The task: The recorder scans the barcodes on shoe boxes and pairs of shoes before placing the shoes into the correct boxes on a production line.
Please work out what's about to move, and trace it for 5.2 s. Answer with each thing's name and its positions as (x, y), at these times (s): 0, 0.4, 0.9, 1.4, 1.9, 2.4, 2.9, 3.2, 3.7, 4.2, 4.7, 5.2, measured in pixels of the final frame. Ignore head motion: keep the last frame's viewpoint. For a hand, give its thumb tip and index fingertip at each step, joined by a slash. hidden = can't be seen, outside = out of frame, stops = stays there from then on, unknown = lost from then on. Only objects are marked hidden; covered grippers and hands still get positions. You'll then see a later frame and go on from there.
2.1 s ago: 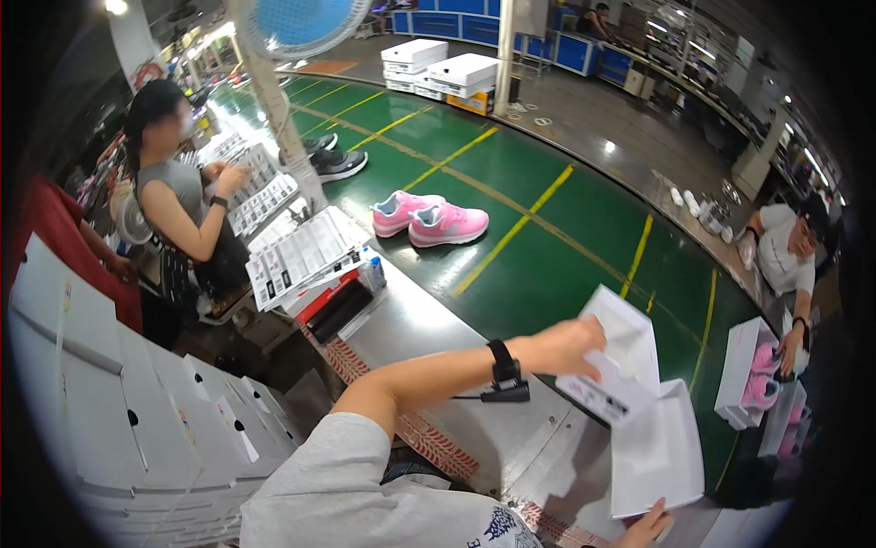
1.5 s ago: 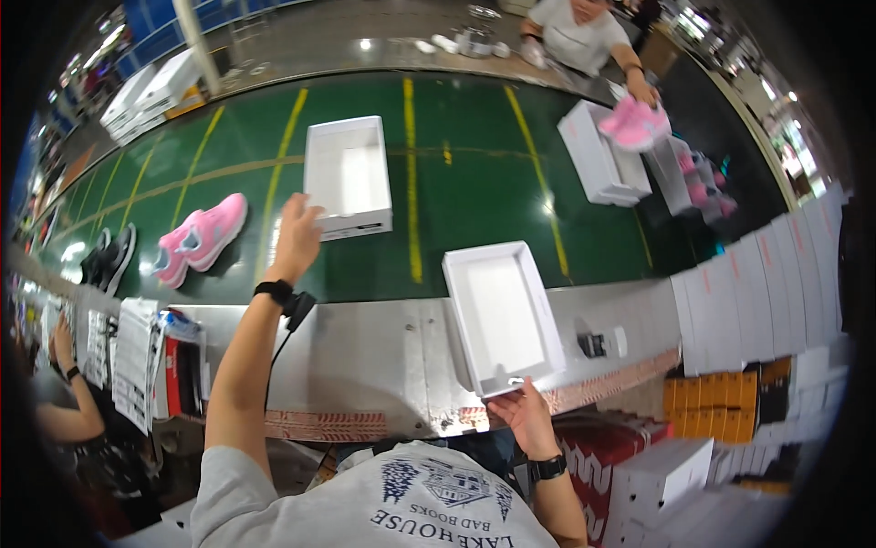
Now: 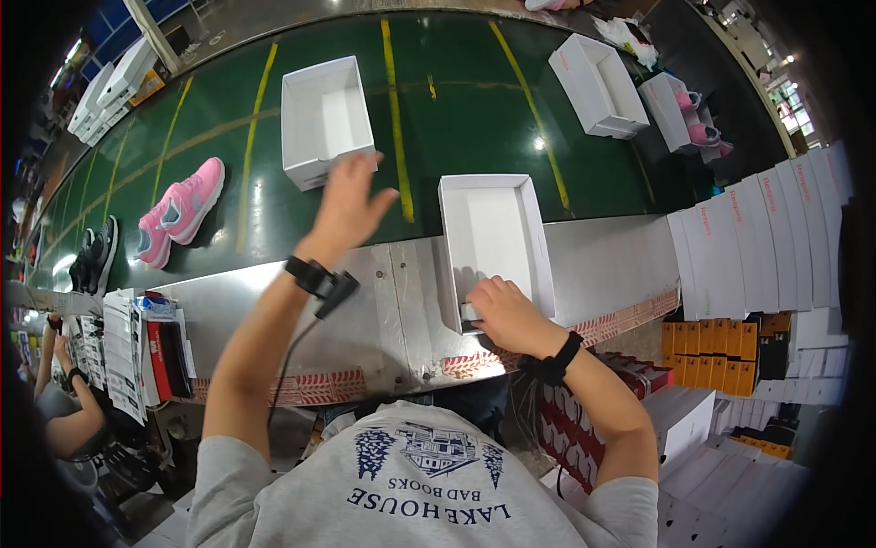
white shoe box base: (327, 121) (322, 124) (519, 172) (521, 245) (512, 261) (476, 238) (467, 231) (449, 217) (443, 208) (433, 199) (406, 197) (395, 184)
white shoe box lid: (494, 247) (492, 250) (492, 250) (492, 250) (453, 256) (430, 239) (432, 244) (417, 232) (414, 216) (406, 208) (380, 177) (355, 147)
pair of pink sneakers: (179, 212) (179, 212) (179, 212) (179, 212) (179, 212) (179, 212) (179, 212) (202, 213) (219, 207) (236, 191) (331, 129) (365, 111)
left hand: (388, 194)/(377, 155) (293, 184)/(289, 164) (453, 263)/(439, 251) (475, 357)/(503, 340) (458, 357)/(477, 329) (430, 347)/(439, 301) (232, 229)/(209, 205) (204, 230)/(200, 226) (246, 216)/(234, 211) (263, 190)/(251, 173) (369, 112)/(370, 92) (394, 103)/(395, 82)
right hand: (482, 319)/(476, 303) (593, 263)/(610, 246) (602, 282)/(581, 258) (572, 293)/(574, 277) (569, 304)/(571, 286) (537, 294)/(541, 272) (507, 309)/(508, 290) (495, 293)/(498, 267) (494, 275)/(498, 254) (490, 258)/(485, 249) (450, 241)/(453, 234) (422, 245)/(428, 230)

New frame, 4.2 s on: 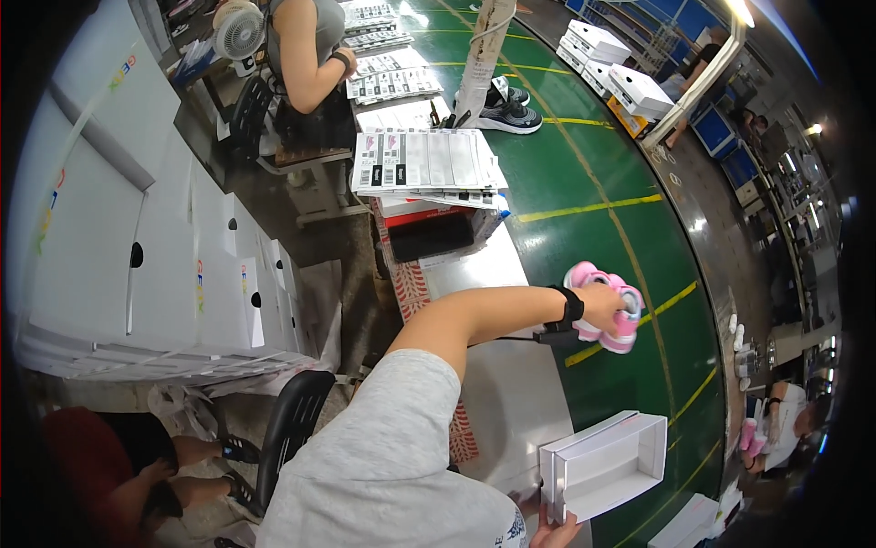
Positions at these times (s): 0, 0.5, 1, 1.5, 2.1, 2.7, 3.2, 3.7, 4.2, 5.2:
white shoe box base: (609, 469) (611, 453) (616, 439) (630, 423) (641, 417) (670, 407) (681, 404) stops
white shoe box lid: (586, 437) (607, 411) (628, 384) (601, 396) (609, 397) (637, 395) (645, 396) stops
pair of pink sneakers: (604, 307) (684, 436) (693, 452) (655, 449) (645, 438) (674, 423) (690, 419) stops
left hand: (609, 339)/(616, 316) (693, 460)/(695, 439) (692, 463)/(698, 447) (638, 475)/(646, 462) (563, 432)/(566, 427) (563, 435)/(562, 431) (565, 434)/(565, 430) (561, 422)/(563, 417) (344, 427)/(320, 394) (282, 480)/(284, 462)
right hand: (569, 515)/(571, 508) (580, 488)/(583, 486) (573, 469)/(579, 465) (592, 476)/(603, 474) (613, 468)/(618, 465) (650, 449)/(647, 448) (642, 471)/(639, 463) (503, 524)/(516, 511) (476, 528)/(522, 501) (483, 506)/(506, 485)

